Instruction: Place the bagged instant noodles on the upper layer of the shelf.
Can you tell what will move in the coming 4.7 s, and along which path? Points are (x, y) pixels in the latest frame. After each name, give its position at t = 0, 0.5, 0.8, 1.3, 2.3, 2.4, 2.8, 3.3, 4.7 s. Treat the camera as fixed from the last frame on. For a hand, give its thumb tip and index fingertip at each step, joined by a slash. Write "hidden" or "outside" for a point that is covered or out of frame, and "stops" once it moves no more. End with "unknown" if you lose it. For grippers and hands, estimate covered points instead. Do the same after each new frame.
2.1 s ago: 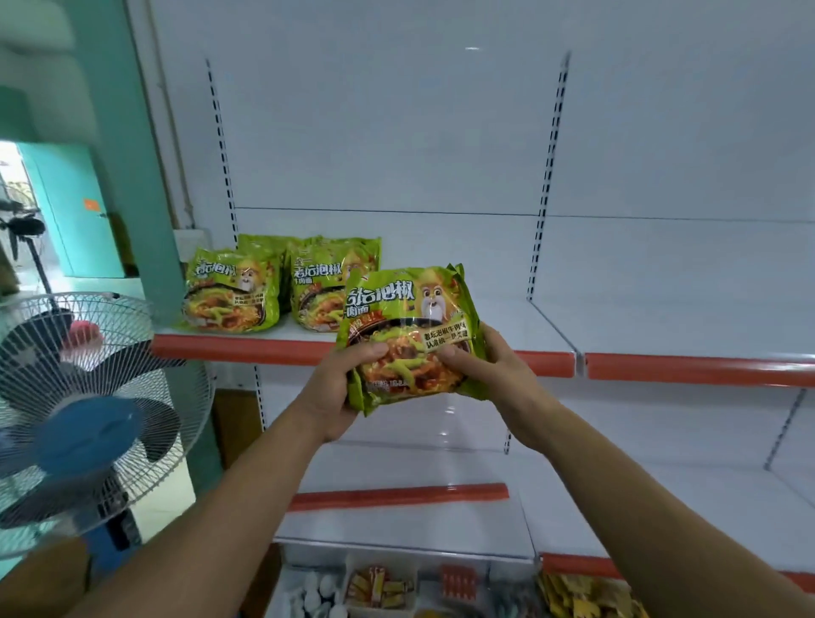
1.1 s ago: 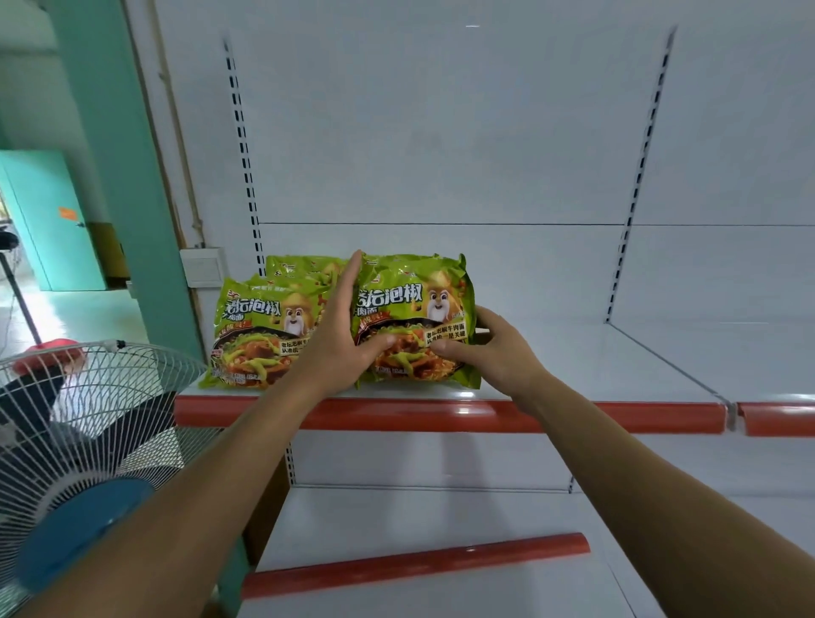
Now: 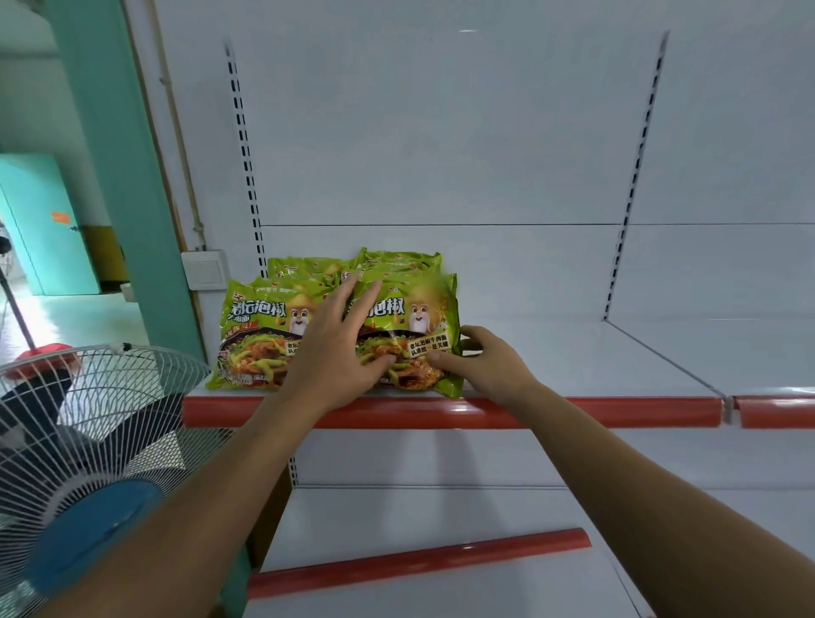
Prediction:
bunch of green noodle bags: (405, 331) (405, 333) (408, 333) (466, 326) (521, 297) (523, 284) (523, 264) (490, 290) (599, 332)
left hand: (397, 352)/(376, 275) (406, 352)/(389, 280) (409, 349)/(395, 281) (441, 316)/(420, 265) (415, 326)/(411, 284) (418, 324)/(413, 282) (437, 307)/(427, 276) (443, 312)/(432, 281) outside
right hand: (425, 353)/(454, 327) (425, 357)/(451, 330) (418, 359)/(451, 326) (476, 348)/(481, 333) (534, 321)/(519, 314) (536, 311)/(522, 305) (530, 289)/(524, 283) (484, 304)/(498, 298) outside

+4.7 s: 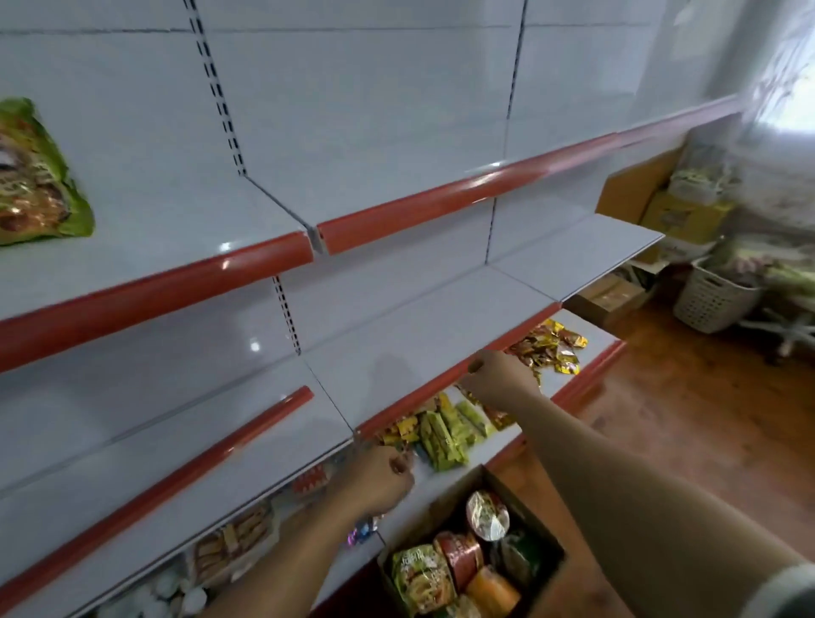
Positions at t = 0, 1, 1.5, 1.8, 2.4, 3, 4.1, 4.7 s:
green noodle bag: (423, 577) (423, 577) (429, 577) (433, 586) (446, 517) (363, 371) outside outside
left hand: (411, 474)/(407, 487) (436, 564)/(420, 561) (419, 576)/(397, 568) (420, 568)/(404, 567) (427, 504)/(415, 501) (328, 375)/(310, 361) outside (67, 181)/(62, 160)
right hand: (463, 374)/(467, 378) (462, 571)/(466, 574) (441, 581)/(449, 573) (446, 588)/(452, 585) (467, 514)/(478, 513) (410, 367)/(425, 365) (57, 198)/(85, 199) (174, 179)/(180, 170)

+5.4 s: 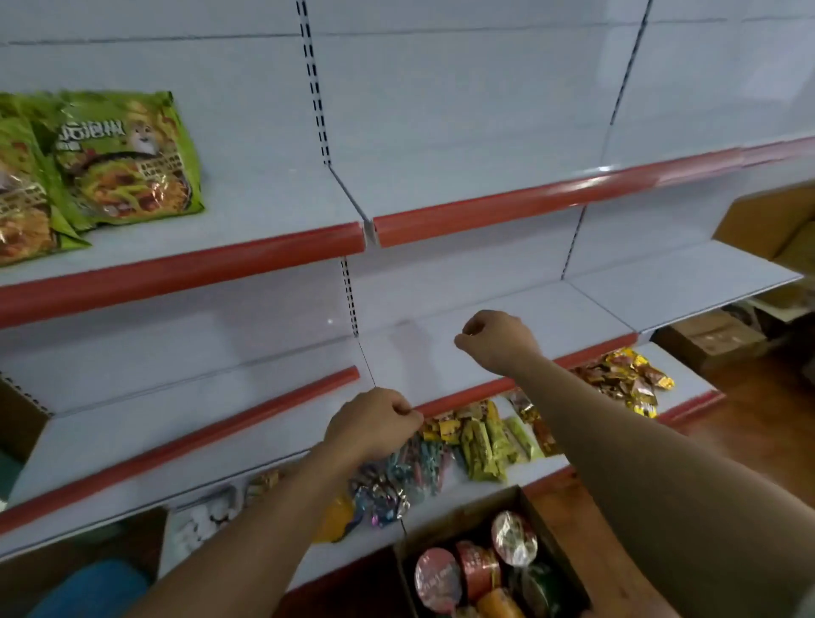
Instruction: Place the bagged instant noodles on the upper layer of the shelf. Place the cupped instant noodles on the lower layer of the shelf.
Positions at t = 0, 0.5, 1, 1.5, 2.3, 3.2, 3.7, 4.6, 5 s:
red noodle cup: (437, 580) (437, 580) (437, 580) (437, 585) (439, 588) (445, 541) (394, 517) (192, 453) (197, 411)
left hand: (425, 412)/(420, 422) (442, 548)/(431, 557) (462, 600)/(454, 606) (442, 594)/(420, 598) (431, 584)/(420, 583) (429, 534)/(427, 537) (371, 518)/(372, 522) (121, 466)/(158, 478) (151, 465)/(154, 436)
right hand: (458, 334)/(462, 332) (484, 477)/(490, 480) (499, 575)/(503, 566) (464, 583)/(466, 564) (465, 575)/(472, 554) (462, 537)/(472, 533) (406, 510)/(420, 500) (206, 438)/(207, 448) (221, 405)/(216, 412)

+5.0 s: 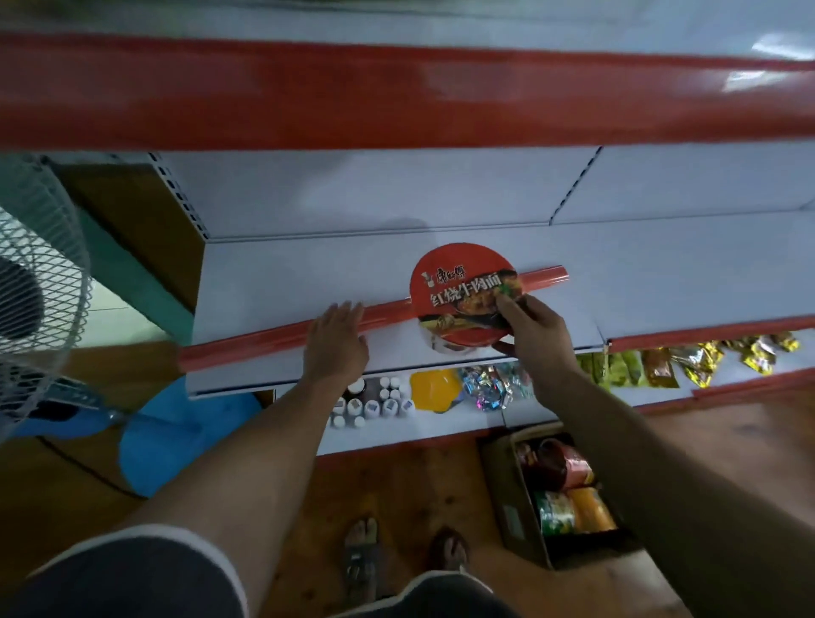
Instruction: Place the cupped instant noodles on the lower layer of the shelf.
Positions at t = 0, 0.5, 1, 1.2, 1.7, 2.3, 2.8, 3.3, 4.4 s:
red noodle cup: (465, 297) (464, 290) (441, 274) (422, 286) (351, 309) (262, 317) (256, 319) (242, 320) (242, 320)
long red shelf edge strip: (376, 316) (381, 323) (424, 408) (397, 444) (359, 485) stops
left hand: (361, 332)/(356, 297) (361, 336)/(355, 302) (381, 414)/(390, 396) (370, 438)/(375, 404) (278, 321)/(283, 315) (207, 315)/(211, 308) (197, 313)/(209, 306) (298, 286)/(300, 273) (695, 529)/(687, 540)
right hand: (500, 298)/(491, 304) (500, 289)/(490, 294) (478, 274)/(471, 282) (458, 284)/(451, 292) (383, 302)/(378, 308) (283, 319)/(284, 319) (278, 317)/(281, 326) (370, 304)/(375, 311) (756, 482)/(750, 477)

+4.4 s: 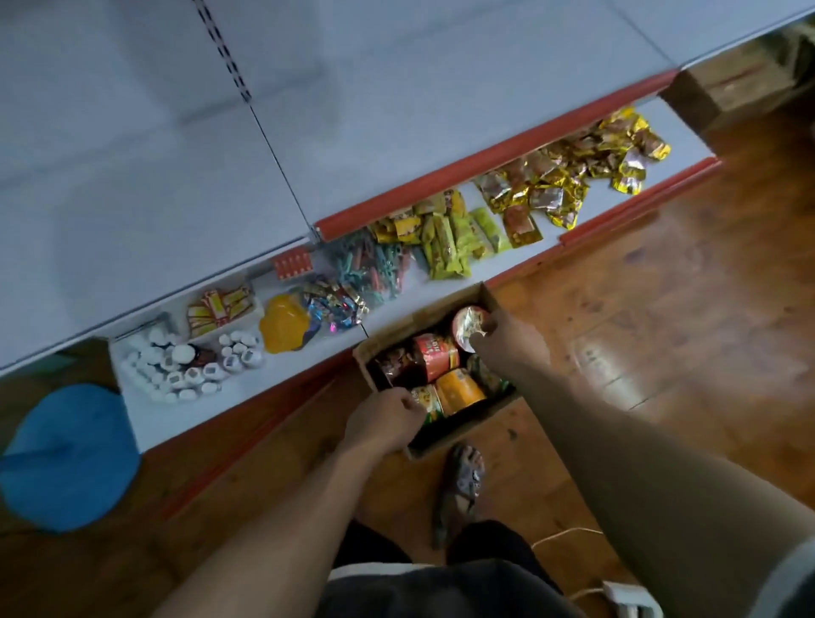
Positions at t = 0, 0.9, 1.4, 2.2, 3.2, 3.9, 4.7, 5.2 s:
red noodle cup: (436, 356) (435, 356) (429, 358) (394, 351) (79, 296) outside outside outside
left hand: (424, 402)/(421, 414) (436, 358)/(418, 360) (421, 356)/(417, 358) (386, 364)/(394, 339) (64, 353)/outside outside outside outside
right hand: (476, 332)/(484, 327) (444, 364)/(452, 358) (443, 362)/(449, 359) (402, 331)/(420, 336) (46, 311)/(97, 286) outside outside outside

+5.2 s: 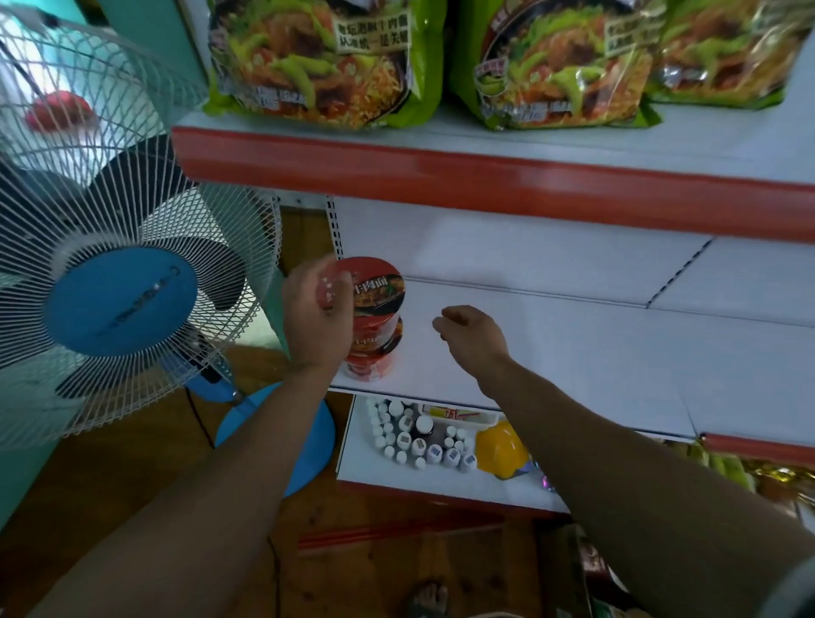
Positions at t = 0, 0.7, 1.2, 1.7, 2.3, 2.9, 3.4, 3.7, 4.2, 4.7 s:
yellow noodle cup: outside outside outside outside outside outside (735, 592) (753, 577) (728, 513) (531, 379)
left hand: (346, 272)/(337, 257) (703, 505)/(686, 512) outside outside outside/(663, 608) (695, 606)/(670, 571) (725, 573)/(723, 582) (723, 559)/(731, 574) (687, 505)/(698, 517) (503, 381)/(516, 391)
right hand: (437, 319)/(441, 307) (772, 489)/(763, 487) outside outside outside outside (759, 606)/(756, 611) (793, 599)/(785, 590) (781, 534)/(784, 530) (558, 383)/(556, 379)

